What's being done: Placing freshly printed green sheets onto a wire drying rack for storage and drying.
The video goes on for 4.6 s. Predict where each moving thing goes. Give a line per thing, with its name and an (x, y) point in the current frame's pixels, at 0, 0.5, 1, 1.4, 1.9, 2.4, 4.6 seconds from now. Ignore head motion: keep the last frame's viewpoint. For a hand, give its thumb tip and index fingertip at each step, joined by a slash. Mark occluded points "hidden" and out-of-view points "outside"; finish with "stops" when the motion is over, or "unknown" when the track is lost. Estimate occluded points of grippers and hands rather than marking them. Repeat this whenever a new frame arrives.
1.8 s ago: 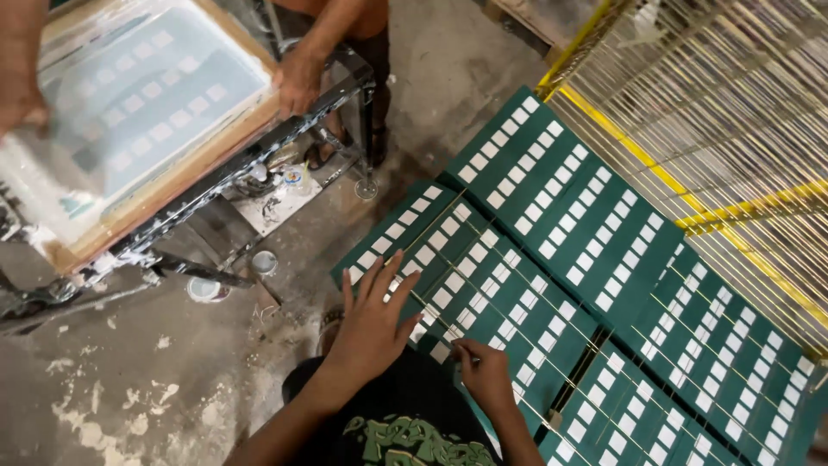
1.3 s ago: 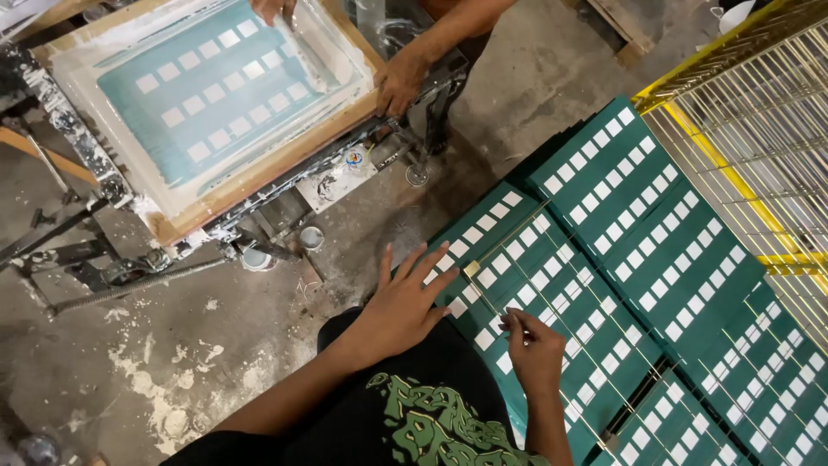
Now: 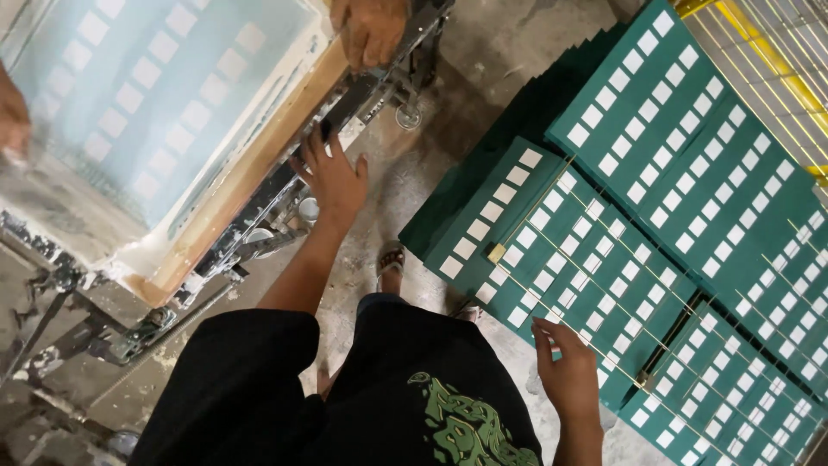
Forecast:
green sheet with white squares: hidden (235, 125) (613, 105) (761, 239) (803, 283) (767, 242) (777, 255)
left hand: (365, 159)/(333, 132) (309, 98)/(290, 80) (690, 264)/(706, 245) outside (666, 429)/(683, 405) (610, 435)/(615, 402) (550, 367)/(577, 354)
right hand: (535, 332)/(536, 321) (545, 329)/(547, 318) (570, 316)/(637, 271) (743, 395)/(755, 383) outside/(825, 368) (797, 330)/(804, 325) outside

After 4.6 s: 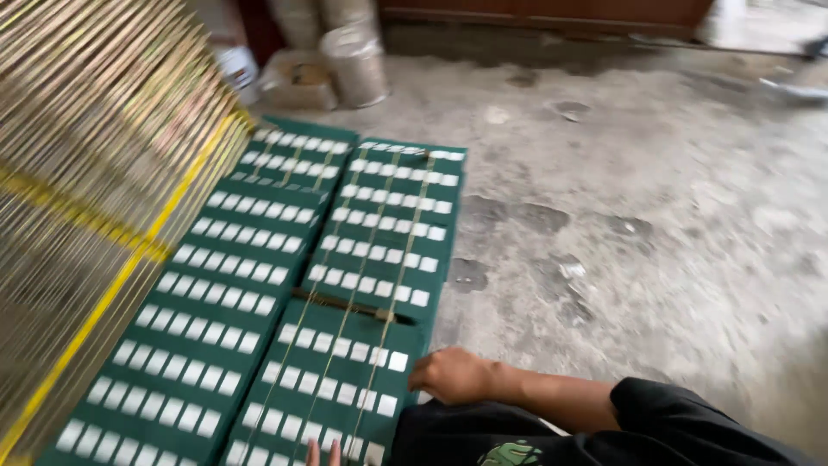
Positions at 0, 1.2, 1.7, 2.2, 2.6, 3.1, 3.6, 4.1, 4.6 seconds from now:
green sheet with white squares: hidden hidden hidden outside outside outside (274, 179) (240, 181) (255, 181)
left hand: (364, 464)/(339, 444) outside outside outside outside (178, 445)/outside (348, 274)/(322, 265) (379, 331)/(353, 339) (401, 368)/(371, 383)
right hand: (422, 391)/(415, 393) outside outside outside outside (325, 378)/(306, 373) (376, 147)/(374, 150) (302, 150)/(302, 152) (288, 157)/(291, 146)

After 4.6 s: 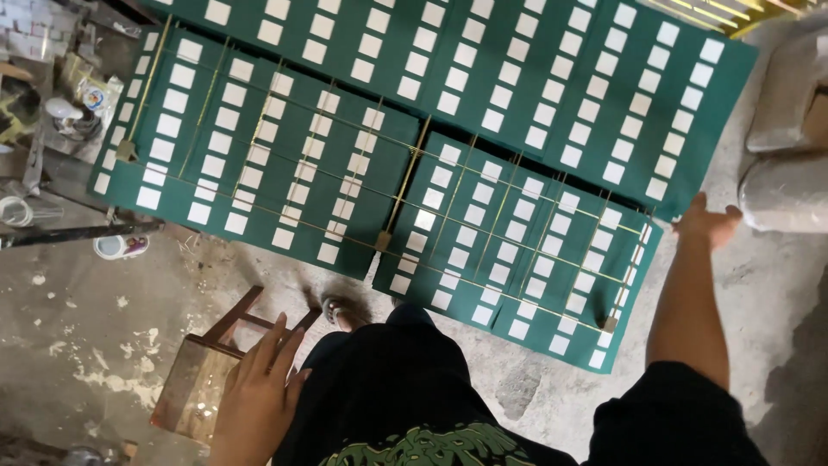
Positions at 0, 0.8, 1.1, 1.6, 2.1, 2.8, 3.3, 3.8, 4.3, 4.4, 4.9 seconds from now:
left hand: (304, 373)/(297, 332) (209, 357)/(184, 310) (136, 289)/(119, 253) (139, 353)/(96, 312) (152, 400)/(105, 353) (155, 321)/(140, 280) (48, 138)/(14, 112) outside outside outside outside
right hand: (689, 197)/(709, 202) (337, 309)/(322, 284) (323, 306)/(328, 282) (260, 301)/(248, 283) (254, 346)/(237, 333) (301, 317)/(290, 297) (238, 292)/(232, 270) (225, 287)/(226, 265) (222, 298)/(226, 274) (231, 307)/(234, 283) (101, 242)/(125, 194)

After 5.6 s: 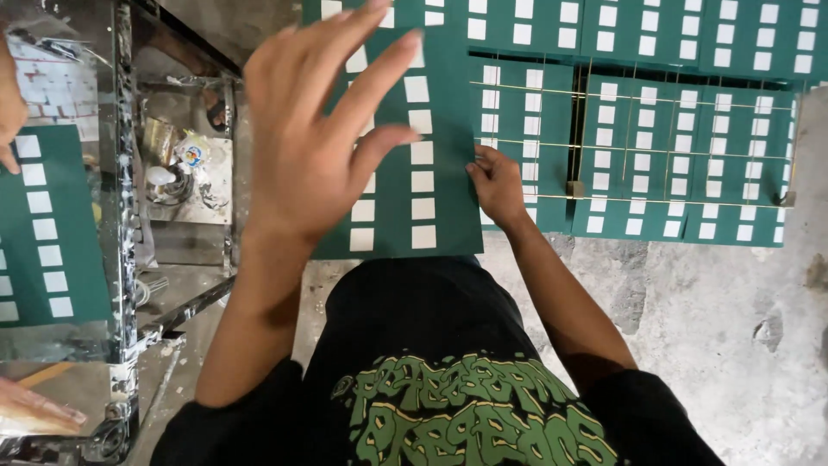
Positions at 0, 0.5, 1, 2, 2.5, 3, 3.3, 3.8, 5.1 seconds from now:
green sheet with white squares: (395, 142) (383, 144) (387, 144) (374, 155) stops
green sheet with white squares: (41, 227) (41, 227) (41, 227) hidden hidden hidden hidden hidden (269, 93)
left hand: (415, 135)/(402, 54) (324, 249)/(299, 233) (312, 210)/(290, 202) (562, 262)/(559, 227) (542, 244)/(548, 203) (537, 242)/(536, 197) (534, 246)/(533, 203) (363, 210)/(338, 199) (365, 145)/(357, 127)
right hand: (469, 167)/(467, 150) (466, 165)/(468, 161) (463, 166)/(463, 163) (577, 248)/(577, 215) (568, 235)/(570, 206) (586, 230)/(576, 202) (587, 224)/(572, 199) (554, 227)/(559, 200) (428, 276)/(448, 190)

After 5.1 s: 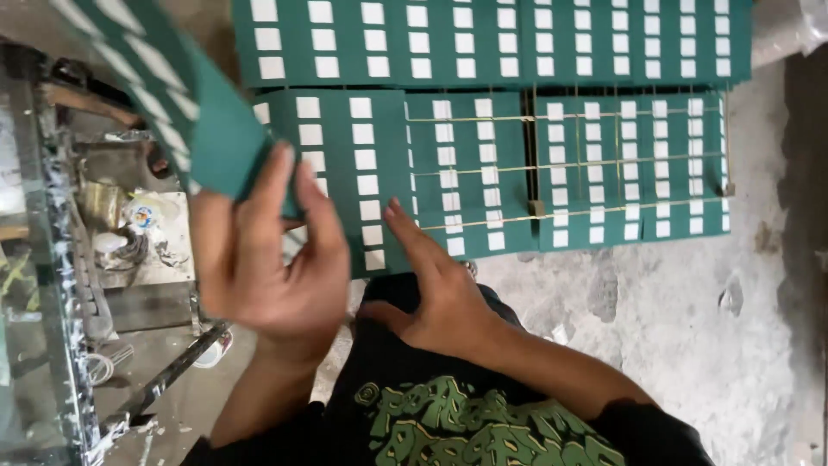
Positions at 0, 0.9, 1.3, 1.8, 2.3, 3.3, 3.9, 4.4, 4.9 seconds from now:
green sheet with white squares: (181, 104) (423, 200) (424, 194) (436, 207) (439, 208) (486, 170) stops
left hand: (288, 166)/(270, 147) (396, 320)/(376, 312) (360, 286)/(358, 283) (349, 282)/(355, 277) (355, 278)/(360, 274) (367, 243)/(378, 248) unknown
right hand: (378, 302)/(396, 209) (496, 216)/(495, 199) (495, 218)/(496, 203) (503, 224)/(503, 209) (516, 240)/(512, 221) (526, 238)/(532, 212) (566, 249)/(562, 217) (551, 245)/(545, 217) (512, 254)/(512, 224)

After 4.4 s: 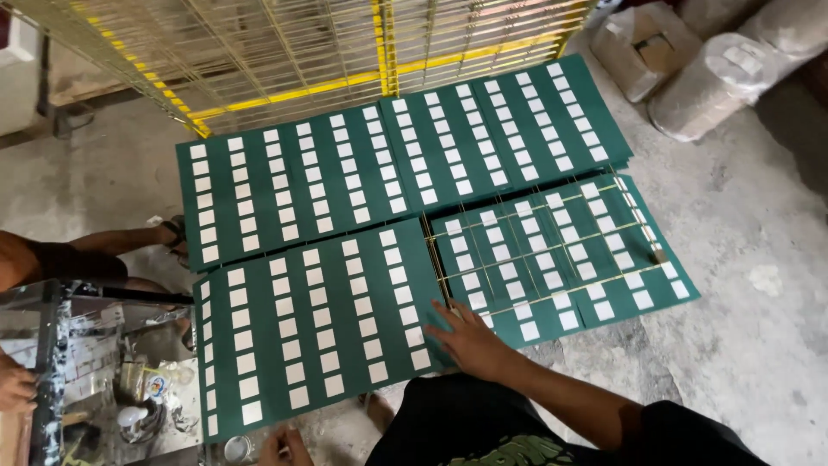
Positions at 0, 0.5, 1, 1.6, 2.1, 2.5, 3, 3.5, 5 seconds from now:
green sheet with white squares: hidden hidden outside outside (105, 410) (343, 238) (546, 275) (505, 285) (498, 276)
left hand: (289, 423)/(286, 429) (168, 412)/(143, 415) (83, 428)/(54, 456) (24, 437)/outside unknown
right hand: (443, 351)/(425, 329) (392, 371)/(381, 345) (393, 398)/(389, 370) (399, 402)/(392, 372) (312, 415)/(323, 349) (454, 350)/(455, 306) (633, 283)/(617, 268) (575, 288)/(569, 274) (569, 282)/(570, 266)

